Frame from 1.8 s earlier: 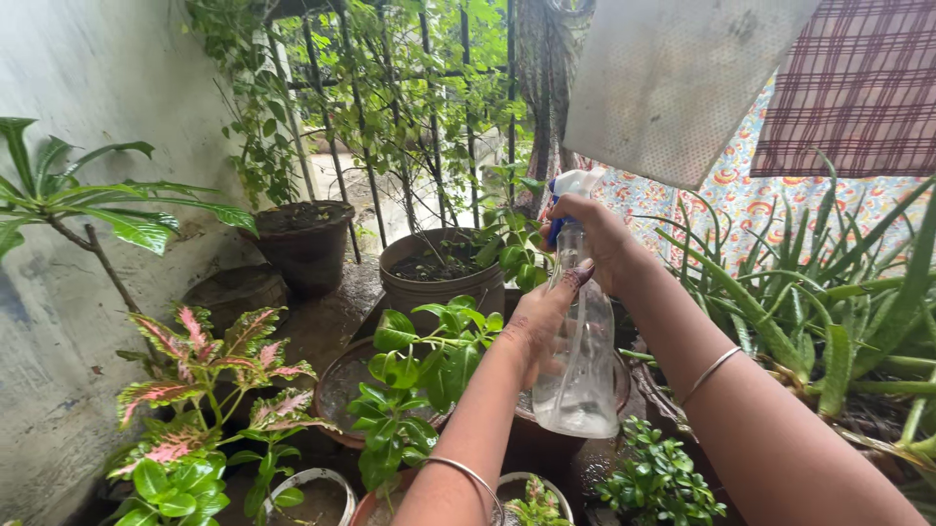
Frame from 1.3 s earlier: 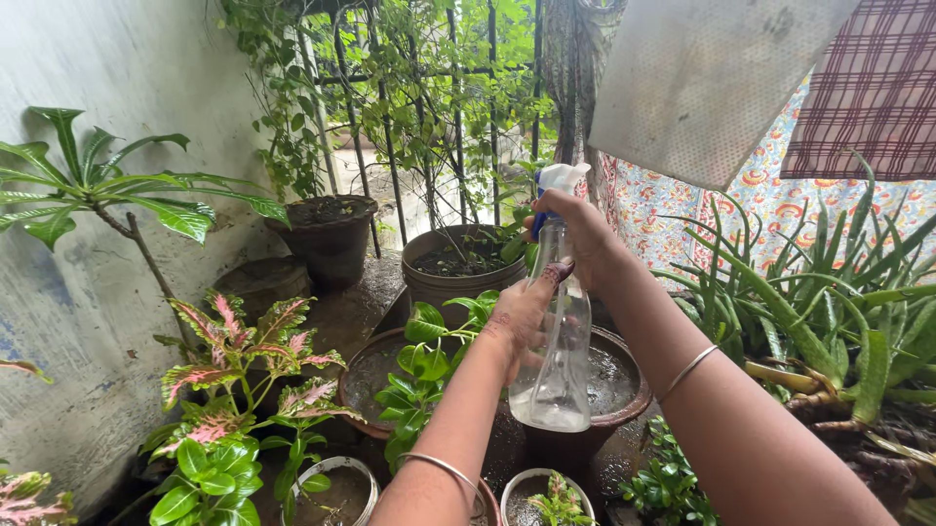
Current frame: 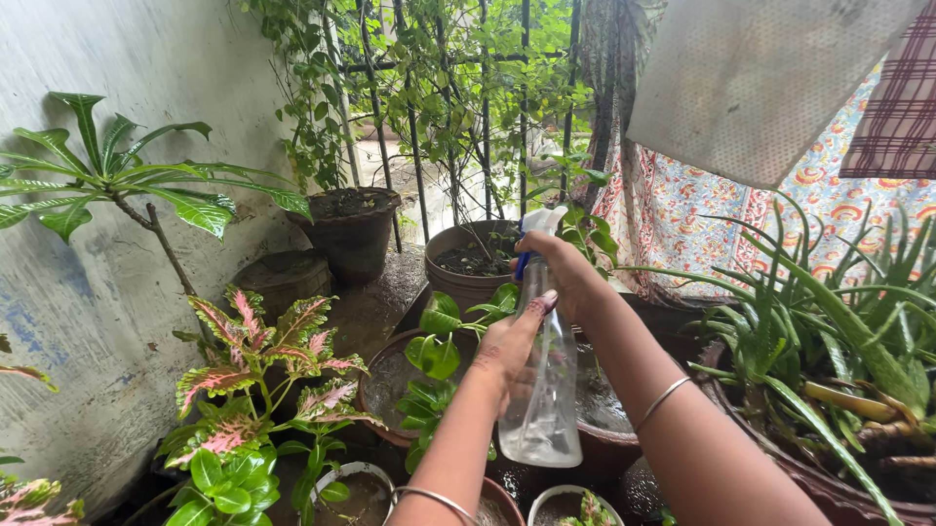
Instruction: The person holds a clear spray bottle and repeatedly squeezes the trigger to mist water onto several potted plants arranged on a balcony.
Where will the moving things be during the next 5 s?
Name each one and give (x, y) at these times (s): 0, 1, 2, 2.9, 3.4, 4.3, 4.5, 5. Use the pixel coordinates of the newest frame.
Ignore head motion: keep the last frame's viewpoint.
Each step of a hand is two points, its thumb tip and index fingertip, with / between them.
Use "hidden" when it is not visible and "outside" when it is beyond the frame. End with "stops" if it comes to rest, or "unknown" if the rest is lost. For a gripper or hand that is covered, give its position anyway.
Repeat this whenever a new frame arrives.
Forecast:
clear spray bottle with white and blue trigger: (543, 351) (482, 331) (490, 320) (550, 312) (578, 310) (606, 319) (610, 336) (636, 359)
left hand: (548, 298)/(551, 326) (476, 283)/(489, 291) (474, 276)/(489, 276) (539, 261)/(549, 273) (568, 261)/(580, 263) (610, 265)/(619, 280) (648, 294)/(608, 294) (665, 321)/(637, 300)
right hand: (522, 241)/(519, 248) (457, 235)/(460, 239) (455, 230)/(459, 232) (518, 214)/(524, 215) (542, 215)/(545, 218) (583, 218)/(582, 226) (592, 233)/(591, 241) (614, 254)/(613, 257)

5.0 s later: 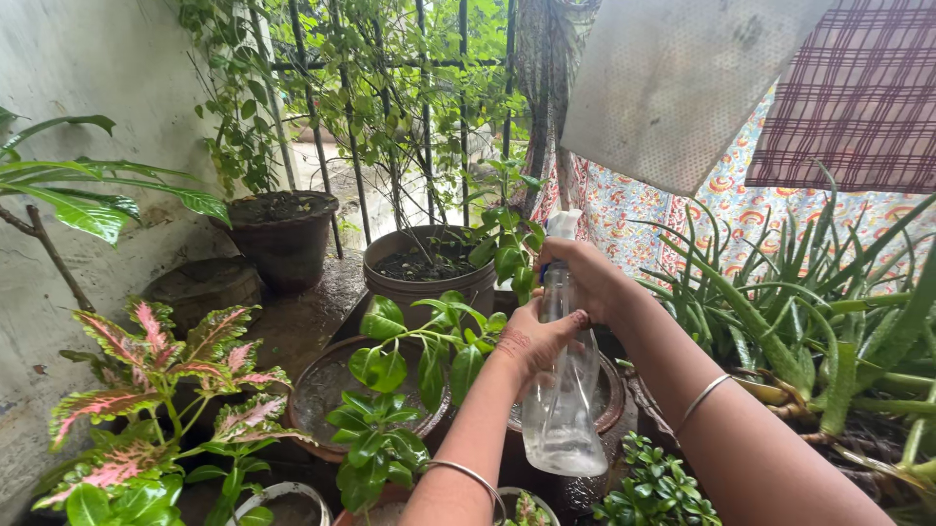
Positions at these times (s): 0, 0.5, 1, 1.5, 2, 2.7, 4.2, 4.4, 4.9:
clear spray bottle with white and blue trigger: (563, 357) (572, 350) (592, 365) (608, 370) (628, 381) (638, 403) (533, 330) (540, 334) (555, 353)
left hand: (587, 319)/(564, 299) (583, 298)/(563, 309) (596, 310)/(591, 314) (606, 312)/(612, 319) (619, 320)/(619, 327) (628, 342)/(626, 371) (546, 300)/(526, 300) (554, 304)/(534, 308) (569, 312)/(548, 314)
right hand: (541, 255)/(541, 258) (539, 251)/(540, 254) (551, 266)/(548, 273) (563, 270)/(553, 271) (570, 285)/(564, 293) (576, 311)/(576, 319) (506, 224)/(505, 230) (507, 232)/(506, 235) (510, 248)/(508, 253)

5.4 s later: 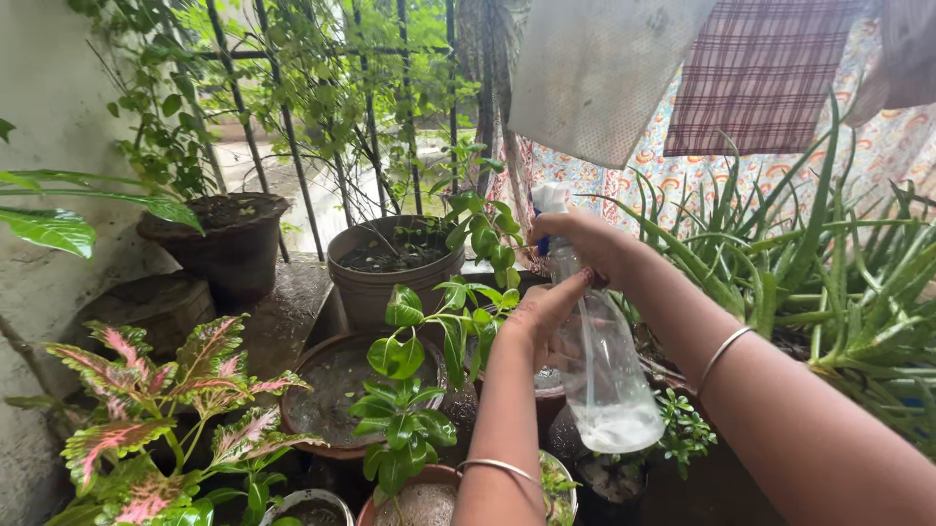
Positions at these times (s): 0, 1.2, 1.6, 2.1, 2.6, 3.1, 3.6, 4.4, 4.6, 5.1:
clear spray bottle with white and blue trigger: (588, 330) (646, 397) (675, 406) (674, 407) (682, 400) (673, 340) (607, 342) (597, 350) (619, 354) (669, 344)
left hand: (589, 269)/(586, 285) (656, 343)/(624, 349) (677, 351)/(648, 370) (673, 343)/(649, 371) (703, 336)/(683, 368) (705, 292)/(693, 326) (634, 293)/(623, 315) (627, 305)/(613, 336) (650, 307)/(633, 337) (700, 305)/(656, 327)
right hand: (533, 233)/(533, 240) (581, 307)/(572, 308) (590, 334)/(580, 341) (602, 340)/(591, 342) (630, 303)/(631, 311) (669, 251)/(660, 259) (603, 245)/(609, 263) (598, 258)/(598, 277) (612, 260)/(608, 273) (663, 252)/(663, 263)

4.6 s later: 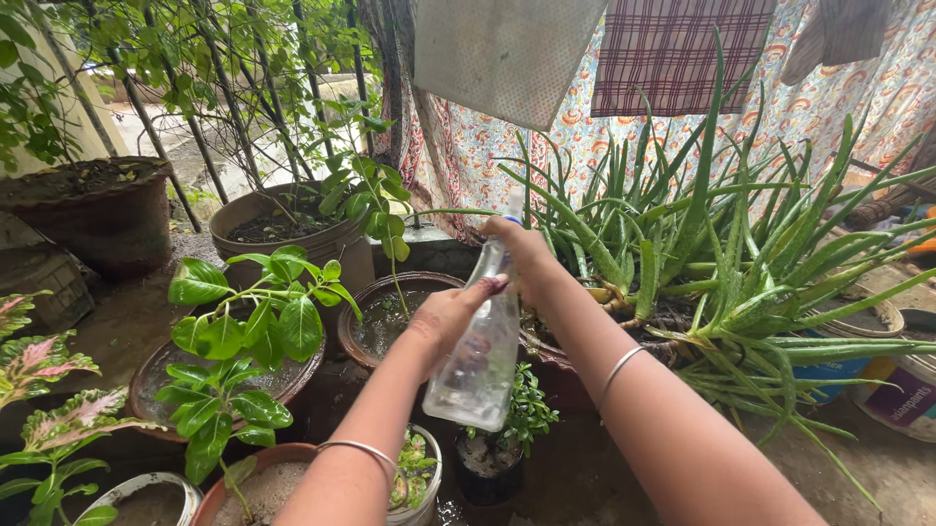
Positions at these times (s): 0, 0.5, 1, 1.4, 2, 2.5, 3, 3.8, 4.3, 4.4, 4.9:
clear spray bottle with white and blue trigger: (486, 326) (538, 314) (558, 316) (578, 319) (629, 329) (586, 337) (561, 303) (674, 279) (718, 283) (724, 282) (652, 298)
left hand: (501, 277)/(497, 309) (557, 274)/(531, 297) (576, 275)/(556, 302) (600, 281)/(573, 308) (654, 293)/(628, 321) (608, 295)/(593, 330) (591, 273)/(545, 293) (720, 251)/(646, 264) (768, 253)/(694, 276) (778, 257)/(698, 271) (690, 277)/(614, 279)
right hand: (487, 228)/(490, 242) (536, 219)/(541, 230) (550, 219)/(554, 229) (573, 223)/(575, 234) (624, 231)/(621, 246) (574, 237)/(570, 252) (546, 203)/(547, 211) (667, 167)/(665, 171) (710, 167)/(706, 174) (723, 161)/(715, 170) (635, 191)/(629, 200)

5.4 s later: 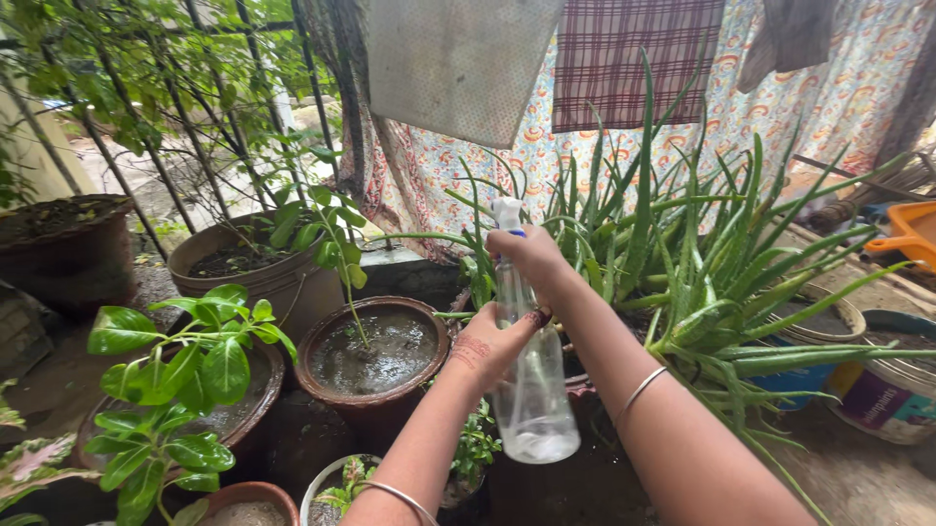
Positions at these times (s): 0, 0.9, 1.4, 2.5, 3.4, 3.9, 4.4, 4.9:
clear spray bottle with white and blue trigger: (526, 345) (528, 268) (597, 230) (737, 233) (706, 230) (602, 254) (501, 319) (462, 387)
left hand: (547, 313)/(518, 316) (546, 205)/(534, 229) (622, 164)/(613, 192) (815, 164)/(747, 191) (775, 168)/(710, 199) (652, 196)/(600, 212) (532, 259)/(498, 283) (483, 339)/(431, 327)
right hand: (491, 243)/(494, 252) (528, 155)/(525, 171) (614, 115)/(605, 131) (798, 114)/(779, 131) (757, 107)/(742, 123) (629, 143)/(624, 154) (496, 214)/(496, 221) (418, 280)/(416, 285)

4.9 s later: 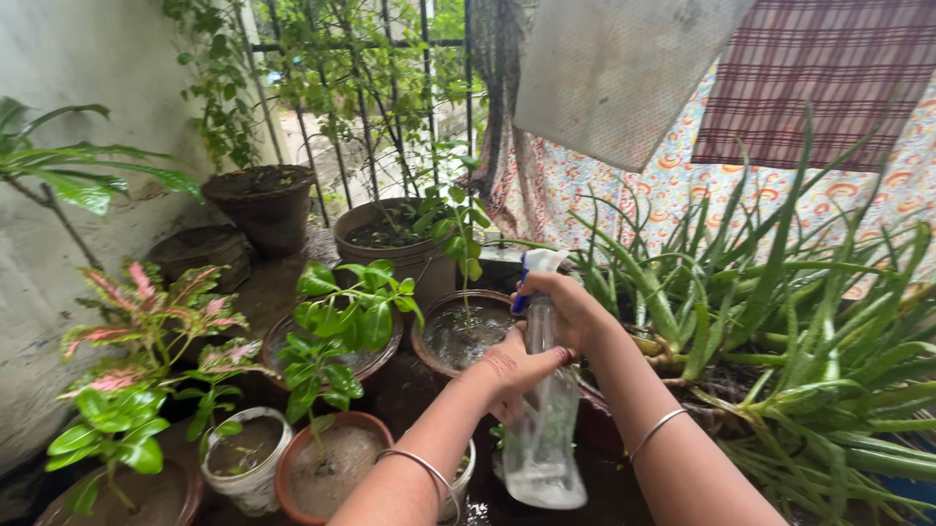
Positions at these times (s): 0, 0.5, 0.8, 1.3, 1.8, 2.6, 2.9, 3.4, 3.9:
clear spray bottle with white and blue trigger: (543, 392) (485, 422) (456, 437) (371, 459) (304, 482) (264, 503) (262, 498) (262, 503) (257, 492)
left hand: (570, 354)/(527, 331) (511, 405)/(485, 390) (478, 419)/(446, 414) (391, 446)/(364, 420) (321, 465)/(310, 447) (272, 480)/(230, 450) (281, 477)/(226, 448) (296, 497)/(259, 489) (274, 509)/(235, 497)
right hand: (524, 287)/(522, 291) (439, 338)/(430, 330) (404, 348)/(399, 342) (313, 385)/(315, 378) (226, 414)/(225, 402) (175, 440)/(202, 419) (182, 439)/(199, 418) (218, 496)/(241, 469) (236, 501)/(246, 470)

